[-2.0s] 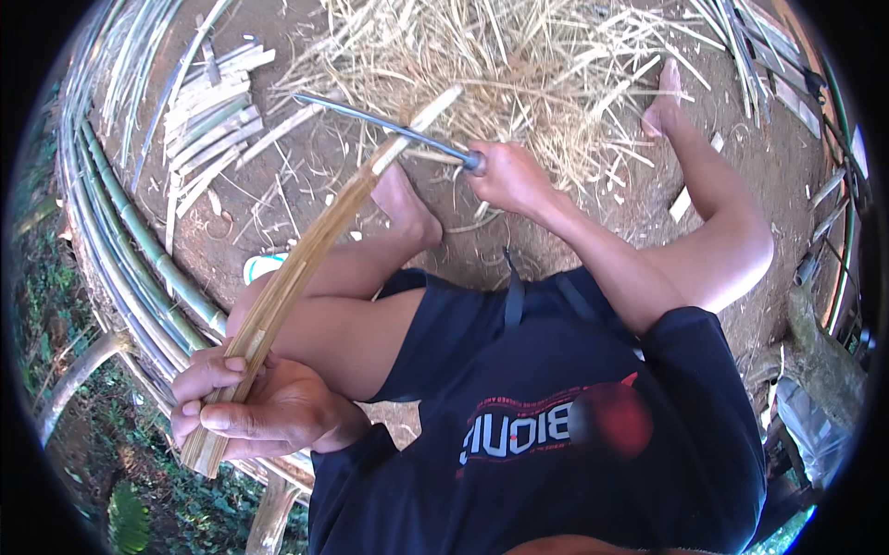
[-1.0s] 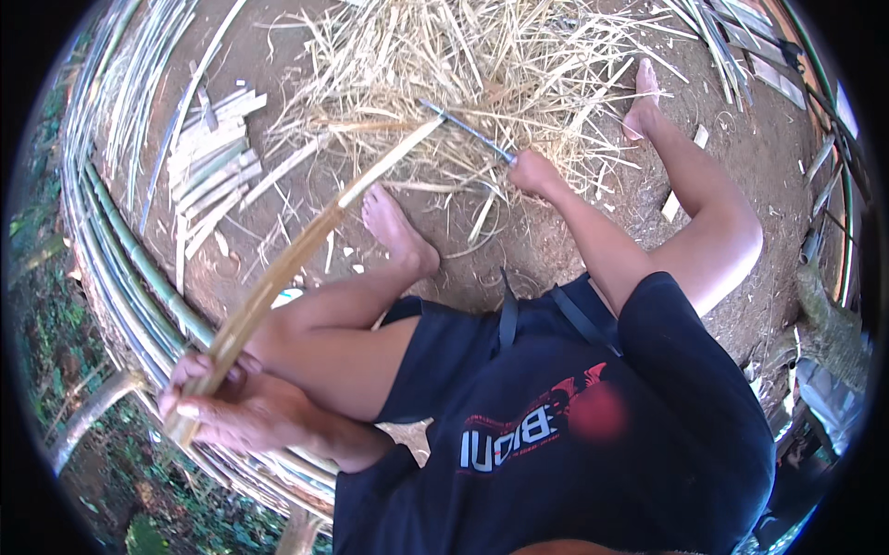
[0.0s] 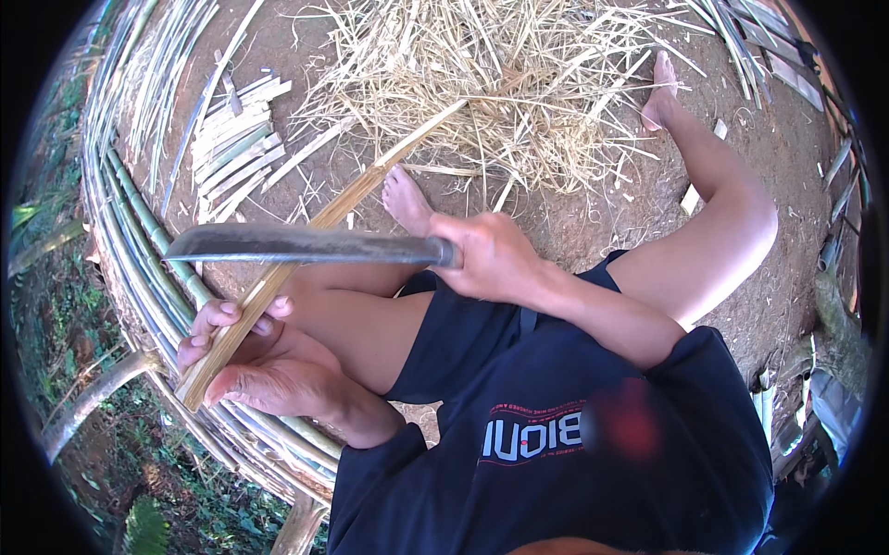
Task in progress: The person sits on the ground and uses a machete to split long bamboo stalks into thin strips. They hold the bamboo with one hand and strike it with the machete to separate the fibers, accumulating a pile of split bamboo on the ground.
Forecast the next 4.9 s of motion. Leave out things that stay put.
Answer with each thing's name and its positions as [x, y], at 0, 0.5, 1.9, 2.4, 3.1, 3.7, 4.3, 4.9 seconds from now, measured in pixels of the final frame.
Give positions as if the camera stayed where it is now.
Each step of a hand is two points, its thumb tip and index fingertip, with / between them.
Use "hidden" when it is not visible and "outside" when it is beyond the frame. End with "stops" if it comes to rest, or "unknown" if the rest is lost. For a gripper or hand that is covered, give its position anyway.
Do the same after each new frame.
long bamboo strip: [320, 223] [317, 222] [315, 205] [311, 204] [323, 201] [324, 199] [316, 213] [318, 224]
machete with red handle: [354, 248] [411, 163] [441, 142] [484, 135] [429, 169] [364, 226] [391, 179] [358, 218]
left hand: [209, 402]/[194, 334] [206, 398]/[193, 326] [181, 383]/[174, 318] [171, 367]/[172, 314] [174, 354]/[191, 311] [177, 368]/[189, 327] [181, 376]/[189, 332] [200, 388]/[199, 342]
right hand: [445, 239]/[450, 230] [475, 212]/[479, 202] [492, 177]/[489, 173] [522, 172]/[521, 170] [478, 208]/[480, 202] [457, 229]/[453, 222] [467, 216]/[468, 210] [459, 228]/[431, 211]

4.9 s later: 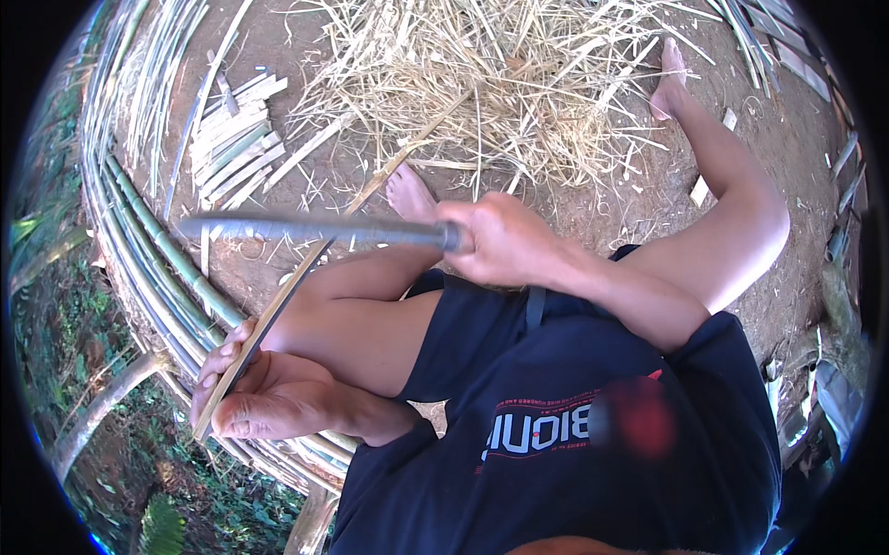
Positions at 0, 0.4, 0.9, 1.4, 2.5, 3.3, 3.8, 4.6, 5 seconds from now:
long bamboo strip: [320, 247] [319, 247] [328, 229] [332, 216] [317, 209] [284, 194] [293, 203] [304, 190] [328, 213]
machete with red handle: [361, 229] [393, 188] [380, 188] [461, 132] [514, 127] [347, 201] [356, 187] [501, 119] [350, 233]
left hand: [215, 421]/[210, 373] [217, 425]/[213, 372] [207, 417]/[208, 370] [188, 411]/[196, 362] [172, 353]/[181, 333] [148, 309]/[149, 287] [157, 330]/[157, 307] [151, 329]/[152, 305] [142, 390]/[183, 382]
right hand: [465, 236]/[436, 218] [466, 215]/[463, 207] [472, 204]/[472, 197] [505, 170]/[499, 170] [521, 160]/[529, 162] [434, 242]/[437, 228] [425, 220]/[419, 197] [525, 155]/[526, 159] [443, 229]/[434, 222]

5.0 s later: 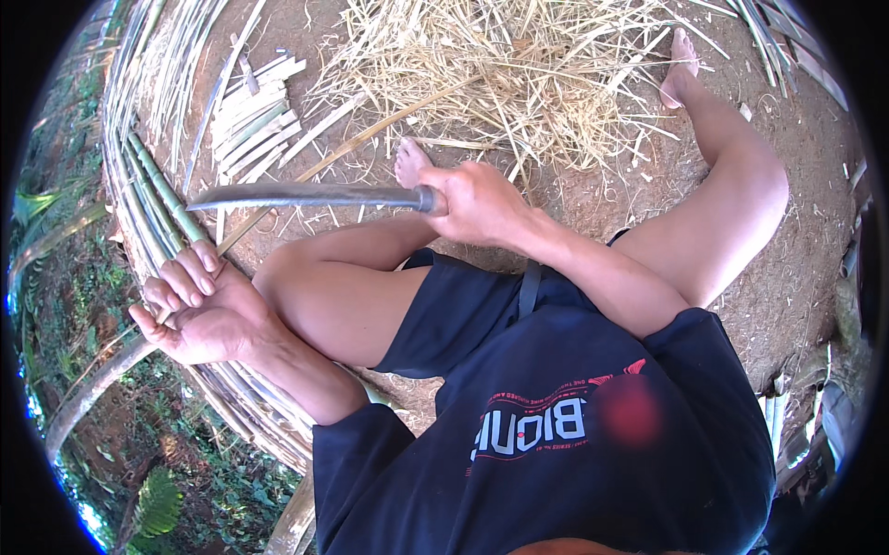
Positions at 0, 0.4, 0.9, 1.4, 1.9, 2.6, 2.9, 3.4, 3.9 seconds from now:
machete with red handle: [347, 196] [380, 163] [386, 156] [409, 124] [415, 135] [516, 107] [495, 110] [419, 141] [443, 117]
left hand: [132, 316]/[170, 311] [143, 300]/[176, 314] [135, 305]/[173, 321] [134, 303]/[172, 319] [135, 306]/[169, 325] [133, 287]/[162, 306] [138, 313]/[173, 329] [151, 328]/[187, 333] [142, 314]/[179, 330]
right hand: [437, 196]/[431, 189] [461, 181]/[452, 173] [454, 191]/[448, 182] [468, 161]/[466, 156] [485, 160]/[481, 156] [526, 146]/[526, 148] [508, 149]/[510, 153] [476, 180]/[473, 179] [488, 158]/[489, 155]

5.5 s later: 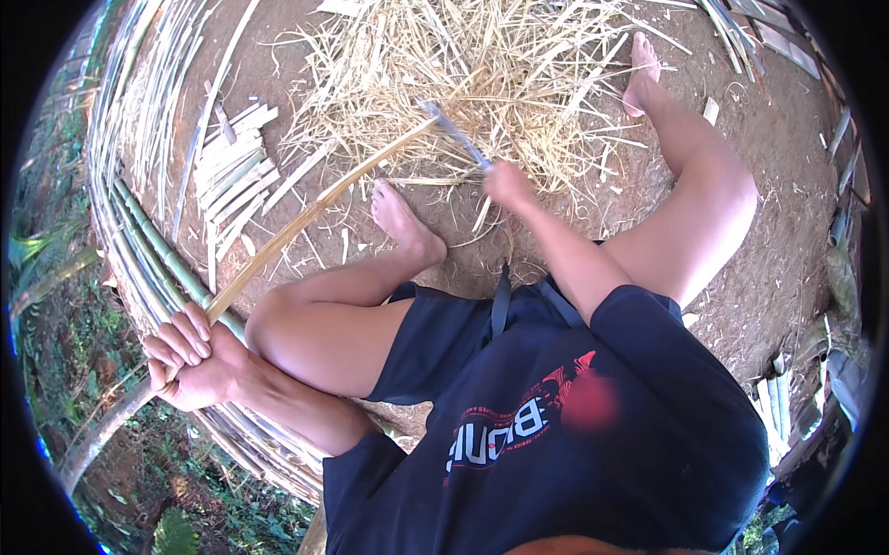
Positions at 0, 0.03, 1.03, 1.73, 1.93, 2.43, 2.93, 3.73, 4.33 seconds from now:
long bamboo strip: [289, 232] [291, 230] [291, 246] [303, 226] [292, 235] [300, 224] [284, 239] [279, 281] [279, 279]
machete with red handle: [465, 143] [477, 147] [379, 187] [400, 165] [461, 144] [426, 155] [476, 145] [322, 278] [430, 155]
left hand: [150, 357]/[175, 367] [149, 357]/[174, 364] [150, 401]/[188, 390] [137, 380]/[178, 382] [137, 373]/[177, 381] [133, 367]/[173, 378] [138, 371]/[174, 371] [170, 398]/[178, 390] [171, 391]/[182, 387]
right hand: [492, 182]/[492, 182] [500, 180]/[501, 181] [444, 217]/[439, 214] [460, 194]/[459, 191] [488, 180]/[488, 181] [473, 192]/[472, 189] [501, 183]/[503, 185] [405, 272]/[406, 262] [468, 187]/[467, 183]

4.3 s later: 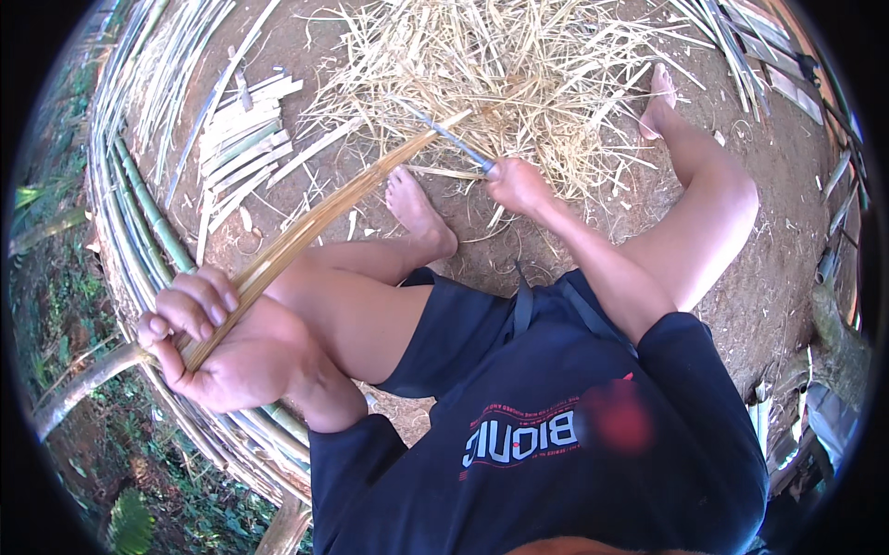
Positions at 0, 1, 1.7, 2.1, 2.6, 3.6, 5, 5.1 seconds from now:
long bamboo strip: [320, 218] [318, 202] [329, 178] [308, 192] [283, 235] outside outside outside
machete with red handle: [458, 143] [389, 198] [464, 141] [470, 147] [499, 149] [513, 168] stops
left hand: [152, 341]/[171, 334] [136, 323]/[183, 346] [130, 296]/[169, 326] [123, 302]/[154, 320] [131, 378]/[180, 351] outside [94, 79]/[132, 27] [77, 117]/[110, 65]
right hand: [491, 180]/[489, 177] [453, 222]/[453, 219] [490, 189]/[490, 192] [493, 190]/[494, 185] [507, 185]/[514, 181] [509, 22]/[508, 43] [477, 69]/[484, 83] [479, 113]/[488, 115]

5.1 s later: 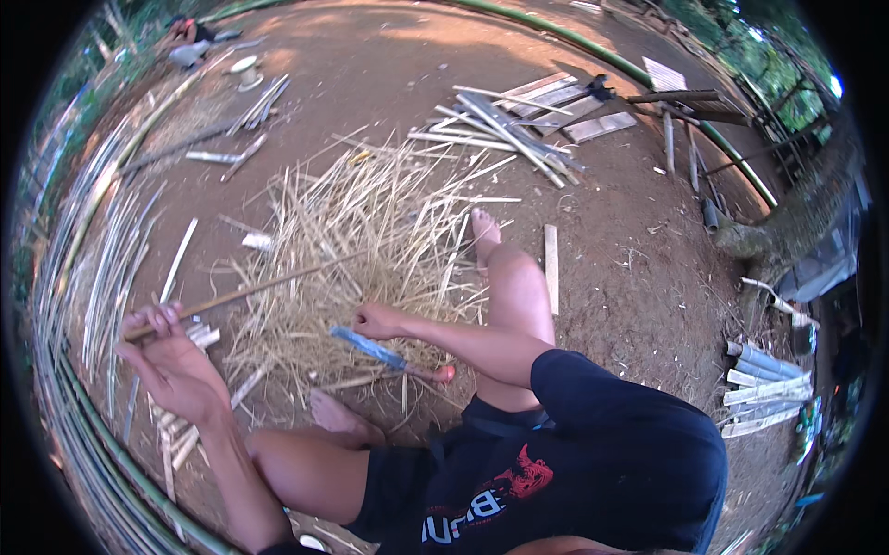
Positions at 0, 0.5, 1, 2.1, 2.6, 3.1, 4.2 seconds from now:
long bamboo strip: [250, 291] [208, 361] [198, 365] [224, 363] [235, 358] [246, 351] [238, 357]
machete with red handle: [390, 359] [389, 356] [369, 362] [296, 348] [293, 357] [344, 340] [357, 346]
left hand: [121, 341]/[138, 319] [98, 372]/[106, 349] [123, 371]/[120, 358] [148, 380]/[141, 373] [147, 394]/[140, 386] [135, 386]/[133, 378] [118, 386]/[120, 387]
right hand: [354, 329]/[362, 328] [411, 372]/[413, 353] [381, 368]/[387, 372] [345, 390]/[357, 384] [353, 395]/[352, 389] [373, 368]/[374, 370] [396, 360]/[398, 357]

